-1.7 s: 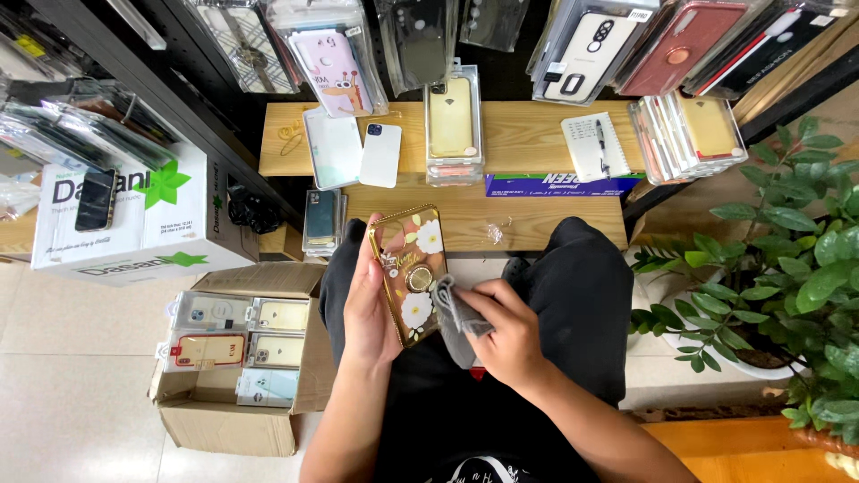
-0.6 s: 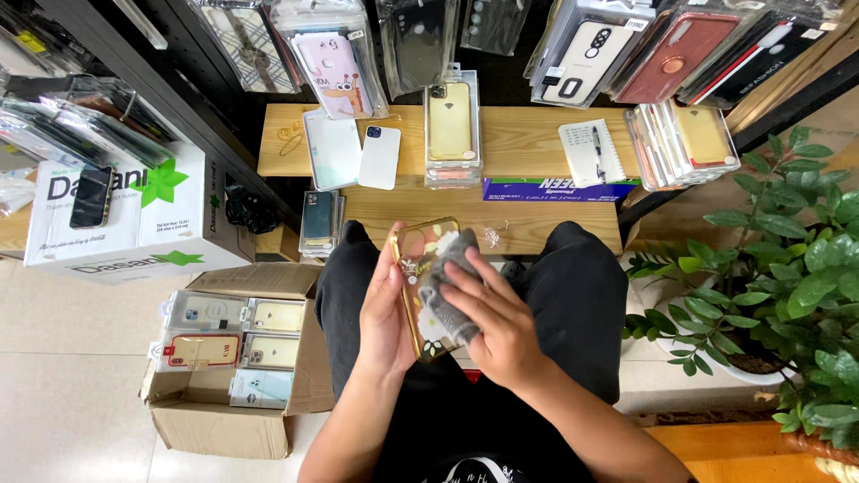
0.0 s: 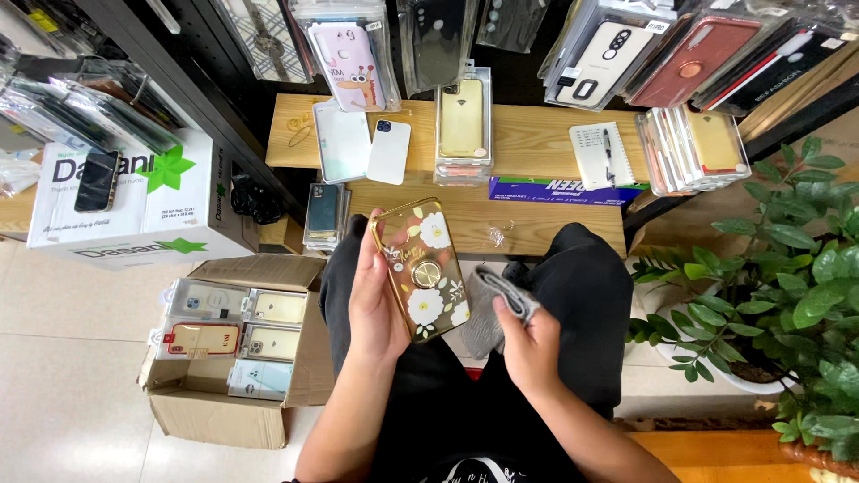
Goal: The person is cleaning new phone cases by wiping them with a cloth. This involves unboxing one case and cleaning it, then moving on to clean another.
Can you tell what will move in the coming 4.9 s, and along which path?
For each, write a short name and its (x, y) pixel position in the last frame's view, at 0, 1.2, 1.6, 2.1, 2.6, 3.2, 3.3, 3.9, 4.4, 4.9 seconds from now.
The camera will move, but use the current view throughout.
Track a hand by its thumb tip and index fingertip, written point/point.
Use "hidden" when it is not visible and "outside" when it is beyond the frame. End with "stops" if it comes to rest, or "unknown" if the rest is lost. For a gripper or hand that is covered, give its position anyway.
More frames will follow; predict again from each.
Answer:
gold-edged floral phone case with ring: (423, 270) (446, 284) (437, 276) (455, 283) (450, 276) (452, 276) (448, 276) (415, 255) (346, 200) (367, 159)
gray cleaning cloth: (493, 307) (496, 288) (515, 275) (504, 280) (484, 299) (470, 292) (467, 294) (537, 229) (534, 152) (536, 146)
left hand: (381, 255)/(379, 212) (406, 276)/(434, 250) (400, 264)/(427, 239) (425, 273)/(445, 242) (448, 282)/(452, 242) (457, 289)/(454, 254) (438, 280)/(453, 248) (410, 250)/(388, 214) (336, 195)/(320, 178) (353, 147)/(334, 128)
right hand: (494, 301)/(489, 295) (497, 280)/(485, 268) (526, 254)/(520, 249) (483, 278)/(492, 263) (474, 289)/(473, 276) (462, 288)/(454, 271) (457, 295)/(449, 276) (535, 205)/(540, 201) (539, 137)/(547, 139) (546, 134)/(548, 131)

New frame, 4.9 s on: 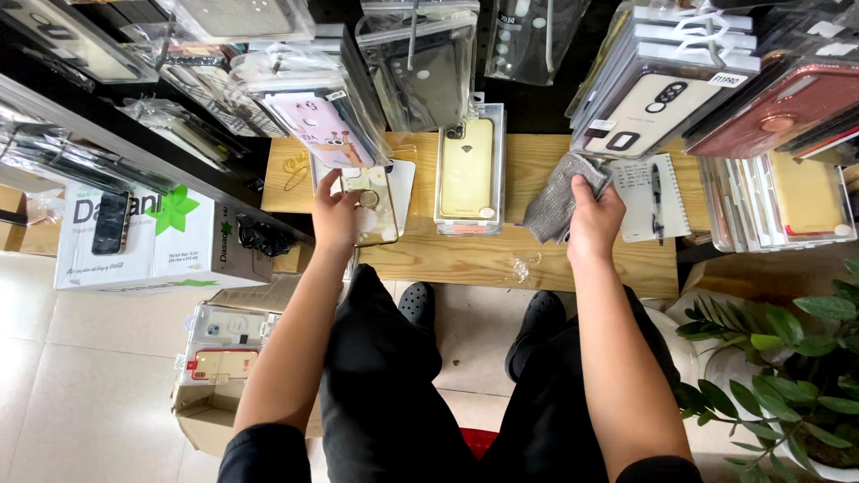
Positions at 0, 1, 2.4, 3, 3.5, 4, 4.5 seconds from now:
gold-edged floral phone case with ring: (368, 204) (376, 221) (428, 286) (425, 285) (436, 309) (434, 300) (441, 264)
white phone with blue camera: (401, 192) (401, 192) (451, 261) (432, 284) (438, 306) (435, 297) (442, 262)
left hand: (352, 194)/(332, 171) (361, 219)/(355, 202) (412, 271)/(416, 246) (412, 264)/(415, 250) (415, 288)/(412, 256) (411, 275)/(417, 258) (429, 276)/(422, 238)
right hand: (576, 177)/(580, 172) (562, 177)/(571, 174) (453, 267)/(454, 260) (446, 279)/(440, 286) (456, 309)/(444, 270) (450, 296)/(442, 277) (462, 276)/(456, 265)

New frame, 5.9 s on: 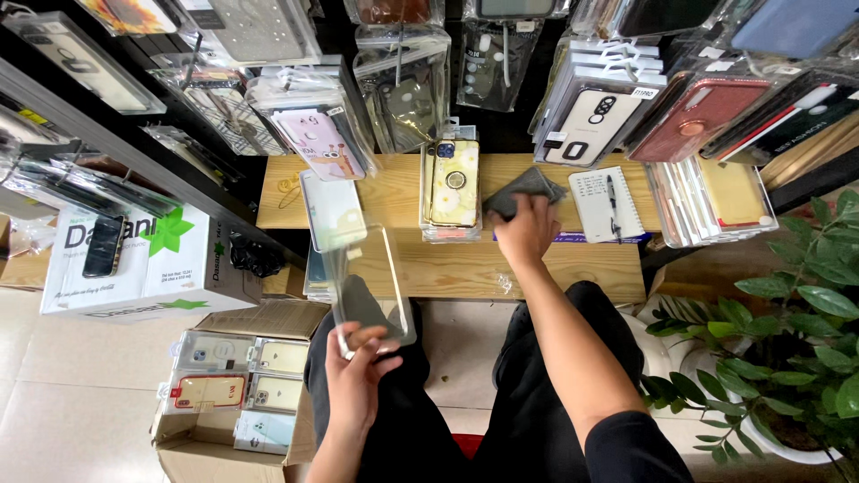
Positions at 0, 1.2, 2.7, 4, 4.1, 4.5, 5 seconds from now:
gray cleaning cloth: (523, 195) (489, 420) (457, 439) (417, 438) (423, 447) (440, 415) (428, 402)
clear plastic case package: (368, 284) (311, 413) stops
left hand: (372, 341)/(357, 329) (477, 405)/(465, 392) (384, 450)/(379, 447) (434, 408)/(418, 377) (419, 389)/(408, 367) (402, 378)/(393, 369) (386, 303)/(389, 308)
right hand: (499, 212)/(523, 197) (486, 373)/(492, 371) (512, 408)/(504, 381) (510, 390)/(497, 380) (513, 388)/(503, 378) (522, 394)/(518, 369) (457, 382)/(440, 358)

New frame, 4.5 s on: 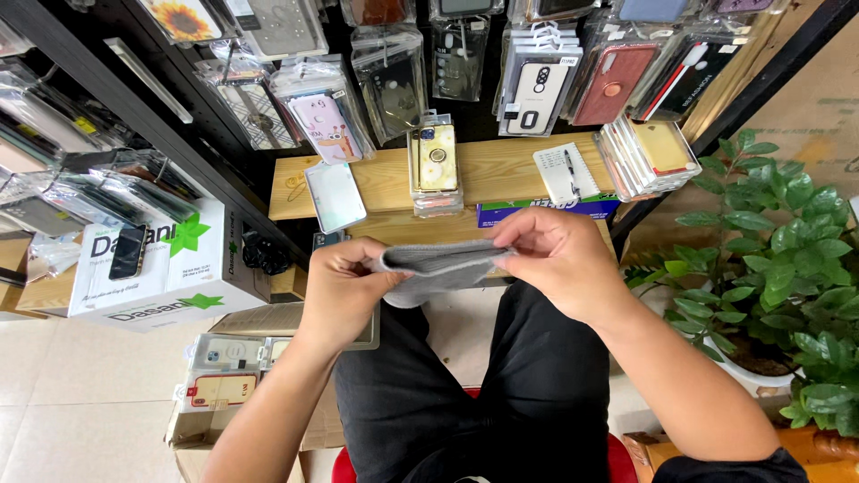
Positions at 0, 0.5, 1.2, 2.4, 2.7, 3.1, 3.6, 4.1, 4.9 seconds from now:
gray cleaning cloth: (440, 268) (433, 307) (469, 287) (427, 150) (428, 140) (426, 139) (420, 140) (456, 249) (473, 295)
clear plastic case package: (362, 330) (362, 330) (362, 330) (362, 330) (362, 330) (362, 330) (362, 330) (362, 330) (399, 307)
left hand: (410, 268)/(402, 260) (391, 240)/(394, 246) (442, 300)/(392, 233) (375, 138)/(375, 98) (363, 136)/(364, 109) (367, 141)/(363, 105) (381, 157)/(355, 115) (438, 198)/(431, 191) (387, 341)/(379, 302)
right hand: (501, 264)/(495, 242) (455, 300)/(439, 285) (489, 272)/(495, 239) (485, 95)/(463, 69) (491, 98)/(463, 63) (491, 78)/(464, 65) (498, 82)/(471, 74) (527, 194)/(442, 204) (487, 301)/(477, 320)

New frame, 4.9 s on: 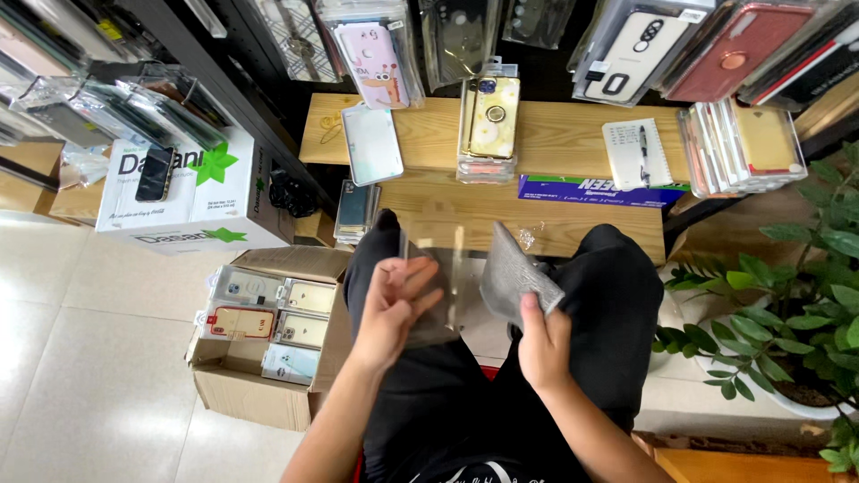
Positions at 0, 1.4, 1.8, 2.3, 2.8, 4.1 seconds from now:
gray cleaning cloth: (514, 278) (463, 305) (465, 347) (497, 285) (481, 276) (466, 317)
clear plastic case package: (432, 279) (444, 278) (452, 278) (461, 320) (464, 312) (430, 282)
left hand: (413, 311)/(410, 269) (398, 289)/(433, 243) (403, 281)/(435, 235) (439, 308)/(445, 253) (446, 336)/(437, 278) (399, 349)/(381, 296)
right hand: (529, 287)/(513, 305) (439, 359)/(425, 323) (454, 402)/(430, 366) (517, 347)/(506, 291) (465, 315)/(463, 268) (463, 350)/(450, 316)

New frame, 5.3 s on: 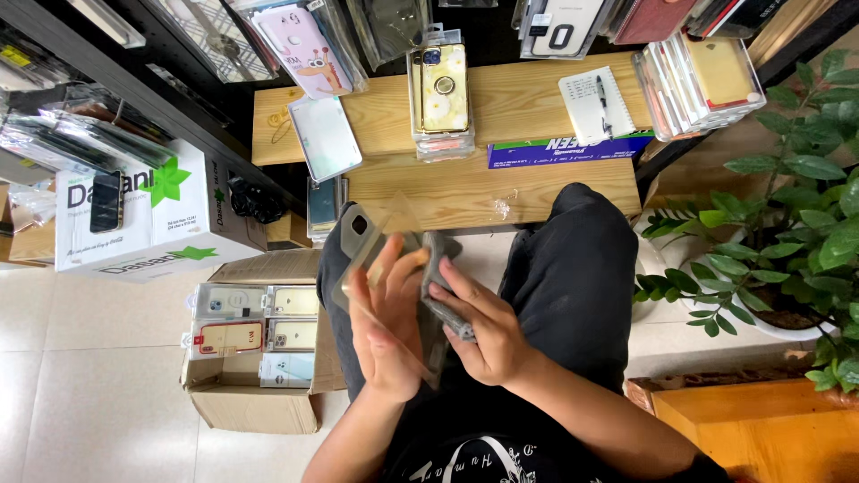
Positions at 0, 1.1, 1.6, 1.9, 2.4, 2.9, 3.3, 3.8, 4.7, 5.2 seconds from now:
gray cleaning cloth: (443, 284) (432, 327) (475, 283) (428, 249) (494, 235) (417, 298) (432, 299) (442, 262) (455, 305) (463, 296)
clear plastic case package: (389, 298) (403, 256) (412, 278) (444, 375) (438, 304) (397, 271) (402, 255) (422, 272) (437, 258) (397, 259)
left hand: (379, 335)/(360, 272) (368, 275)/(365, 219) (380, 282)/(378, 229) (420, 308)/(425, 250) (401, 305)/(405, 247) (362, 280)/(371, 228) (375, 288)/(374, 229) (424, 305)/(408, 255) (428, 310)/(429, 258) (363, 266)/(360, 219)
right hand: (450, 321)/(434, 287) (428, 371)/(405, 340) (502, 275)/(484, 278) (416, 328)/(396, 276) (500, 255)/(482, 261) (409, 352)/(389, 316) (429, 338)/(415, 310) (443, 284)/(415, 279) (466, 296)/(438, 269) (482, 285)/(471, 294)

